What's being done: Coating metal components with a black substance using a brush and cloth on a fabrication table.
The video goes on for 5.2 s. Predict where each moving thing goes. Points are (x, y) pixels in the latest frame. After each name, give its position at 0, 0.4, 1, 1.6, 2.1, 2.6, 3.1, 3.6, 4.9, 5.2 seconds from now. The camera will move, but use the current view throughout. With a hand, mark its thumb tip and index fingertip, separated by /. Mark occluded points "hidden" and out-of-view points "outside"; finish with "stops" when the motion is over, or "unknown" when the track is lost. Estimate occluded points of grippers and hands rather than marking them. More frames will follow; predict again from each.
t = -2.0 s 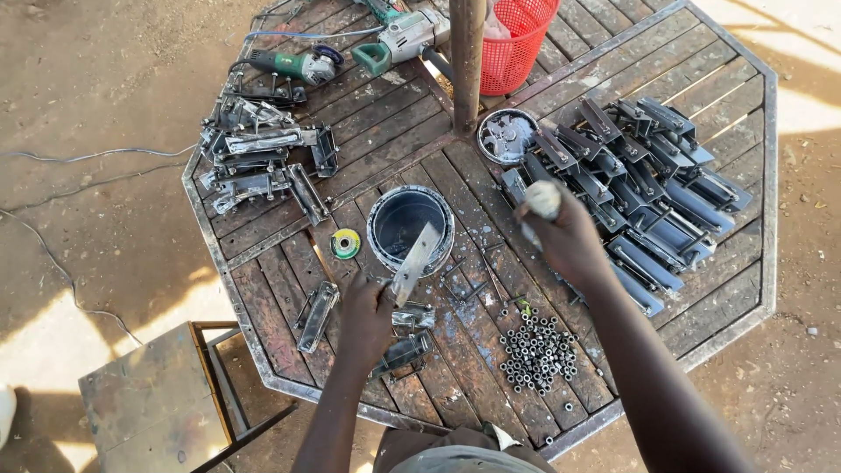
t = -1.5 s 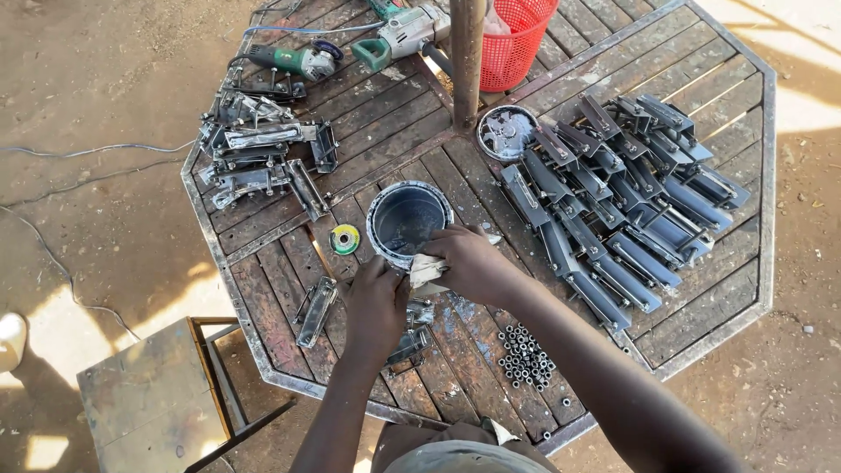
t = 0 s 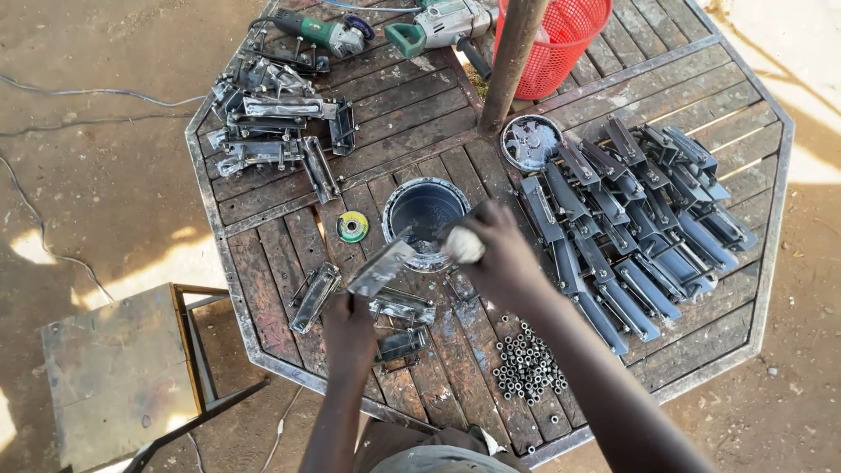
metal angle bracket: (378, 269) (321, 272) (330, 265) (387, 251) (390, 250) (401, 246) (398, 245) (409, 246) (429, 263) (425, 274)
flat paintbrush: (450, 225) (427, 208) (443, 202) (472, 218) (490, 211) (458, 229) (456, 223) (476, 221) (488, 260) (526, 258)
stained white cloth: (463, 244) (443, 196) (461, 190) (517, 195) (529, 213) (499, 207) (501, 205) (524, 208) (546, 244) (574, 251)
left hand: (359, 296)/(374, 310) (309, 305)/(319, 309) (315, 297)/(328, 305) (359, 277)/(372, 290) (359, 276)/(374, 281) (374, 270)/(383, 265) (373, 267)/(385, 262) (377, 260)/(386, 257) (400, 280)/(406, 273) (382, 289)/(392, 289)
right hand: (459, 263)/(450, 231) (430, 209)/(434, 194) (443, 199)/(456, 195) (493, 203)/(493, 215) (518, 200)/(510, 207) (471, 200)/(474, 206) (477, 206)/(478, 201) (502, 205)/(507, 198) (511, 243)/(515, 236) (542, 248)/(552, 245)

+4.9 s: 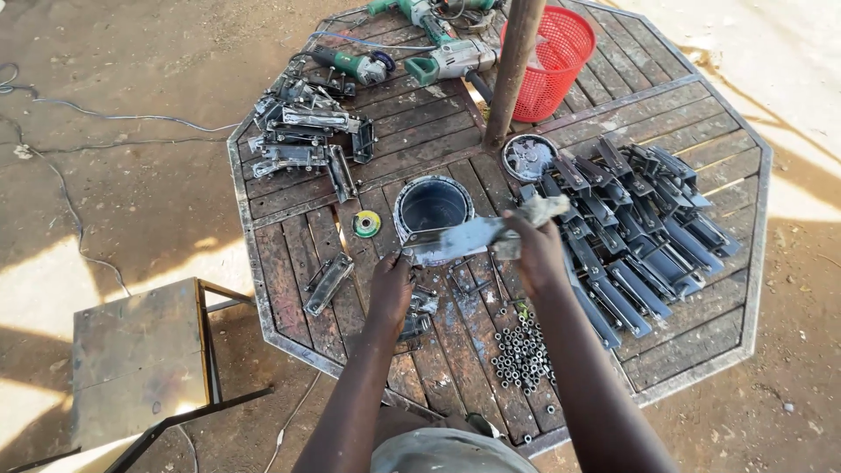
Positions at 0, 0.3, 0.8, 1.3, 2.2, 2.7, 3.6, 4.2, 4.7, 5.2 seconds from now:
metal angle bracket: (434, 247) (429, 248) (428, 251) (422, 251) (423, 257) (423, 245) (408, 243) (418, 236) (411, 212) (346, 237)
flat paintbrush: (484, 233) (519, 237) (485, 258) (449, 248) (439, 252) (454, 237) (459, 208) (415, 211) (486, 180) (441, 199)
stained white cloth: (534, 218) (560, 231) (521, 262) (515, 253) (495, 246) (511, 243) (516, 212) (472, 207) (536, 186) (454, 186)
left hand: (407, 260)/(413, 256) (391, 258)/(400, 262) (400, 274)/(402, 271) (391, 268)/(391, 261) (405, 273)/(415, 271) (402, 268)/(413, 271) (372, 267)/(380, 271) (392, 243)/(401, 248) (381, 242)/(386, 244) (324, 262)/(334, 266)
right hand: (503, 216)/(508, 213) (532, 227)/(542, 227) (490, 267)/(488, 253) (467, 258)/(475, 242) (445, 256)/(449, 243) (462, 248)/(472, 240) (472, 214)/(481, 202) (421, 222)/(427, 205) (493, 187)/(502, 178) (444, 193)/(455, 182)

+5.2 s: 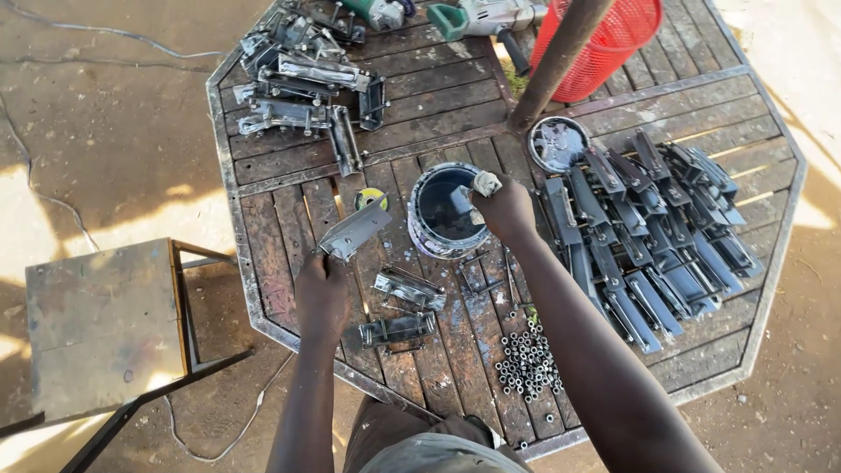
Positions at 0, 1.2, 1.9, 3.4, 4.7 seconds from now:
metal angle bracket: (355, 231) (458, 235) (464, 226) (457, 211) (470, 239)
flat paintbrush: (469, 197) (483, 224) (541, 219) (574, 209) (537, 251)
stained white cloth: (486, 184) (546, 229) (606, 235) (638, 234) (608, 251)
left hand: (328, 260)/(339, 262) (435, 240)/(445, 248) (433, 253)/(446, 254) (419, 239)/(430, 242) (431, 248)/(435, 235)
right hand: (474, 192)/(486, 178) (499, 231)/(505, 210) (560, 232)/(566, 216) (589, 232)/(597, 216) (567, 255)/(574, 241)

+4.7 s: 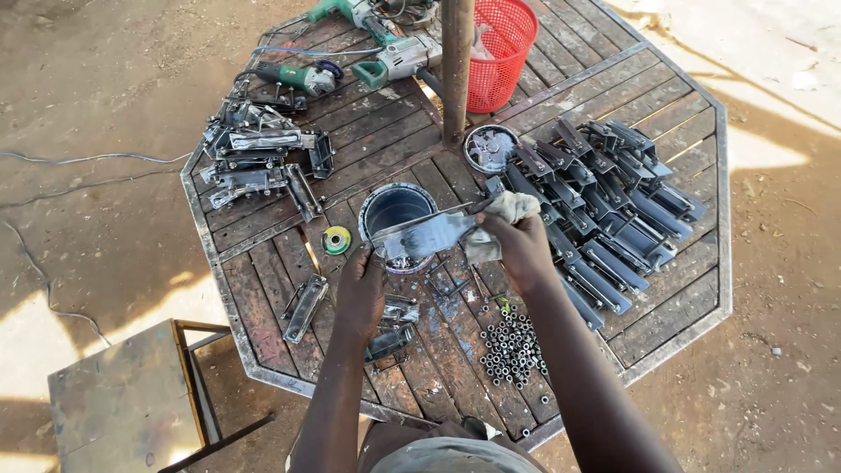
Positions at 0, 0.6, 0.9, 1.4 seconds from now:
metal angle bracket: (410, 239) (433, 296) (418, 276) (429, 273)
flat paintbrush: (449, 229) (521, 226) (462, 279) (483, 279)
stained white cloth: (507, 213) (574, 222) (539, 262) (558, 263)
left hand: (375, 254)/(381, 244) (381, 301)/(396, 291) (366, 287)/(377, 277) (367, 289)/(383, 276)
right hand: (474, 225)/(478, 212) (559, 208)/(551, 202) (516, 268)/(514, 241) (534, 271)/(531, 251)

